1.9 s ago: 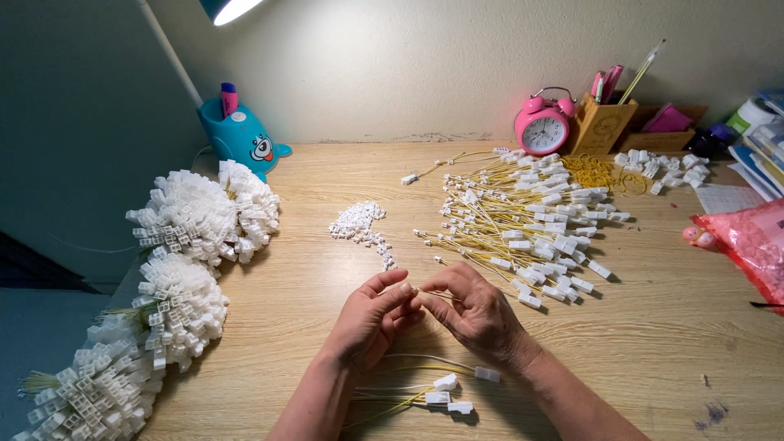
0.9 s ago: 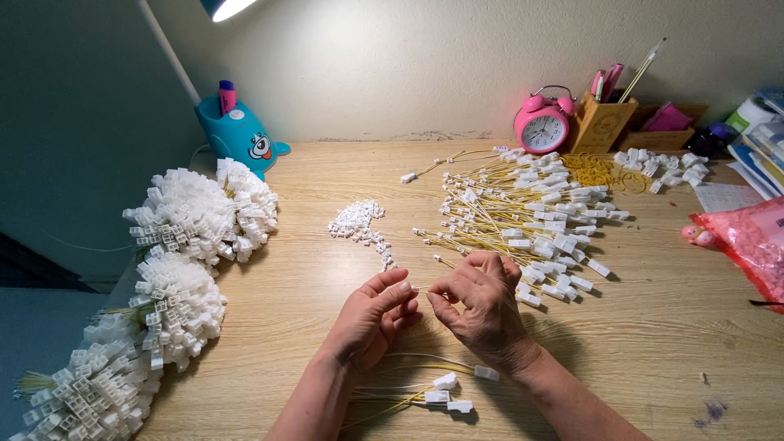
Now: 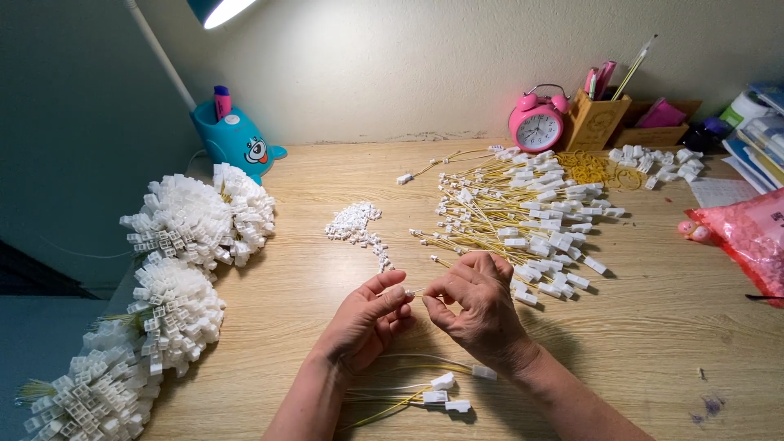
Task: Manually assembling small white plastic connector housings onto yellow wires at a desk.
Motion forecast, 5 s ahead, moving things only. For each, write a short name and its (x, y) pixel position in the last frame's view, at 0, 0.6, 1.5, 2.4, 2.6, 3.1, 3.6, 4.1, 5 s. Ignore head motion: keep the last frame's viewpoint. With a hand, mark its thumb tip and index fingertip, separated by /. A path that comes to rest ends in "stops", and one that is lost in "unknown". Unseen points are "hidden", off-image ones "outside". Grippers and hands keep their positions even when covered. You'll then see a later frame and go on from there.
yellow wire lead with white plug: (421, 294) (424, 298) (422, 301) (427, 307) (438, 306) (442, 297) (440, 296) (478, 283) (493, 286)
yellow wire lead with white plug: (439, 360) (439, 360) (439, 360) (439, 360) (439, 360) (439, 360) (439, 360) (439, 360) (467, 307)
tiny white connector housing: (409, 293) (413, 297) (411, 298) (414, 303) (417, 304) (420, 299) (422, 298) (450, 272) (450, 272)
left hand: (404, 293)/(401, 277) (410, 298)/(406, 281) (411, 300)/(405, 283) (412, 300)/(408, 281) (415, 302)/(412, 282) (419, 299)/(414, 280) (418, 297)/(413, 279) (412, 290)/(409, 273) (404, 285)/(411, 285)
right hand: (428, 296)/(430, 300) (430, 295)/(435, 302) (425, 299)/(428, 302) (430, 309)/(440, 316) (435, 316)/(436, 320) (432, 310)/(432, 308) (433, 305)/(430, 304) (458, 286)/(460, 252) (502, 317)/(505, 315)

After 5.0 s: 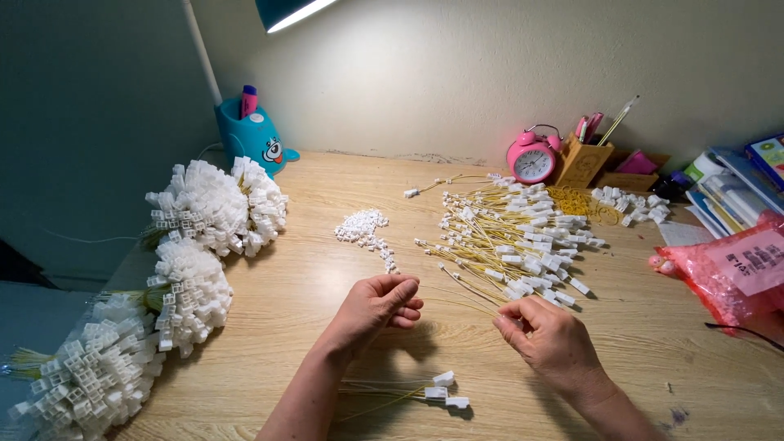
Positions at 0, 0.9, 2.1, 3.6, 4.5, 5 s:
yellow wire lead with white plug: (472, 309) (448, 310) (422, 283) (430, 295) stops
tiny white connector housing: hidden hidden (395, 267) (416, 282) (415, 287) (413, 297)
left hand: (415, 284)/(419, 286) (407, 289)/(406, 294) (395, 271)/(397, 265) (413, 284)/(414, 280) (415, 288)/(409, 277) (414, 296)/(409, 281)
right hand: (500, 321)/(503, 321) (477, 327)/(484, 325) (428, 290)/(429, 293) (426, 289)/(429, 298) (430, 292)/(431, 296) (439, 293)/(440, 298)

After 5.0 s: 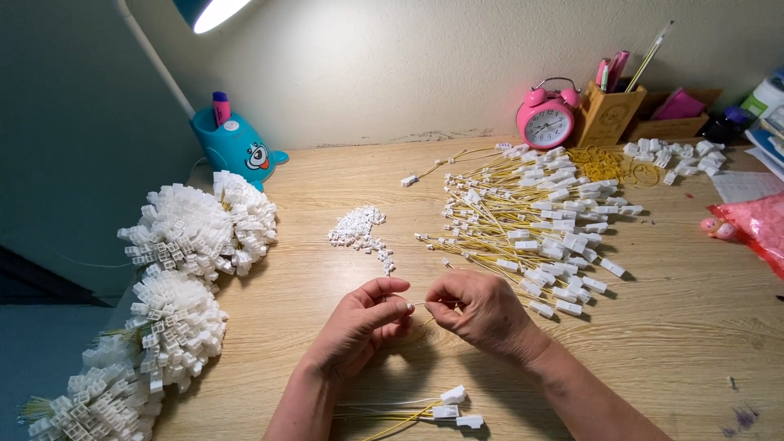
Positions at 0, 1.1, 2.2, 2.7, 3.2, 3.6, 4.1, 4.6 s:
right hand: (435, 302)/(435, 308) (422, 309)/(423, 312) (416, 320)/(412, 312) (421, 304)/(426, 304) stops

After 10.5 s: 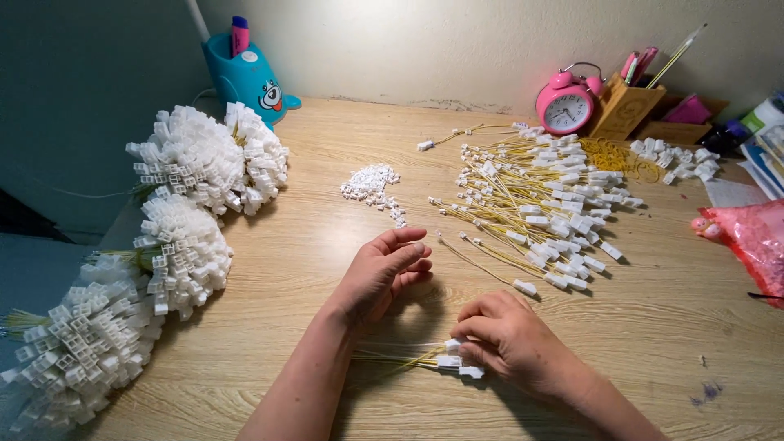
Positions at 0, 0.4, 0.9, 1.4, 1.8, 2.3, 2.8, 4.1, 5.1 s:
yellow wire lead with white plug: (423, 359) (452, 295) (470, 286) (469, 271) (449, 271) (430, 264) (431, 259) (464, 257) (451, 260)
left hand: (423, 247)/(423, 235) (460, 280)/(452, 258) (461, 285)/(456, 289) (417, 266)/(417, 276) (421, 271)/(422, 274) (427, 264)/(421, 261) (419, 259)/(417, 257) (406, 223)/(404, 225) (419, 245)/(420, 245)
right hand: (456, 349)/(456, 339) (480, 298)/(483, 297) (486, 283)/(487, 289) (519, 272)/(520, 283) (472, 273)/(474, 263) (430, 267)/(424, 274) (441, 261)/(439, 270) (470, 254)/(470, 260) (454, 258)/(457, 273)

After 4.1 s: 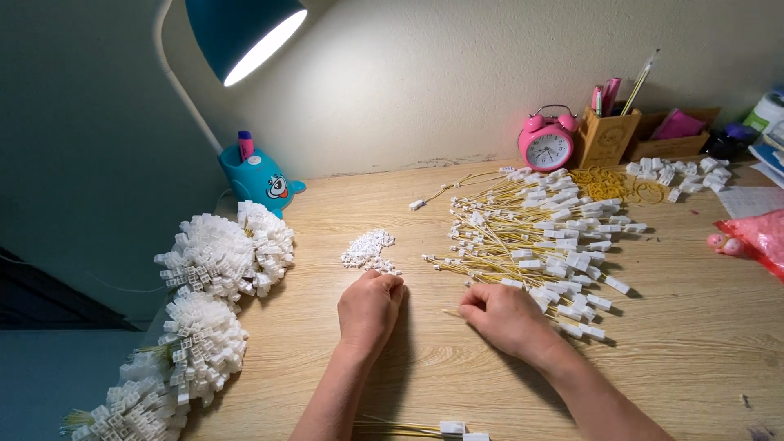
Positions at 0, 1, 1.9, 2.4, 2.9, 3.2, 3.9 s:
yellow wire lead with white plug: (454, 314) (437, 321) stops
tiny white connector housing: hidden (409, 303) (418, 313) stops
left hand: (401, 285)/(402, 286) (411, 307)/(413, 307) (412, 314)/(410, 303) stops
right hand: (461, 310)/(464, 316) (442, 318)/(447, 333) (440, 319)/(445, 333) (443, 320)/(453, 335) stops

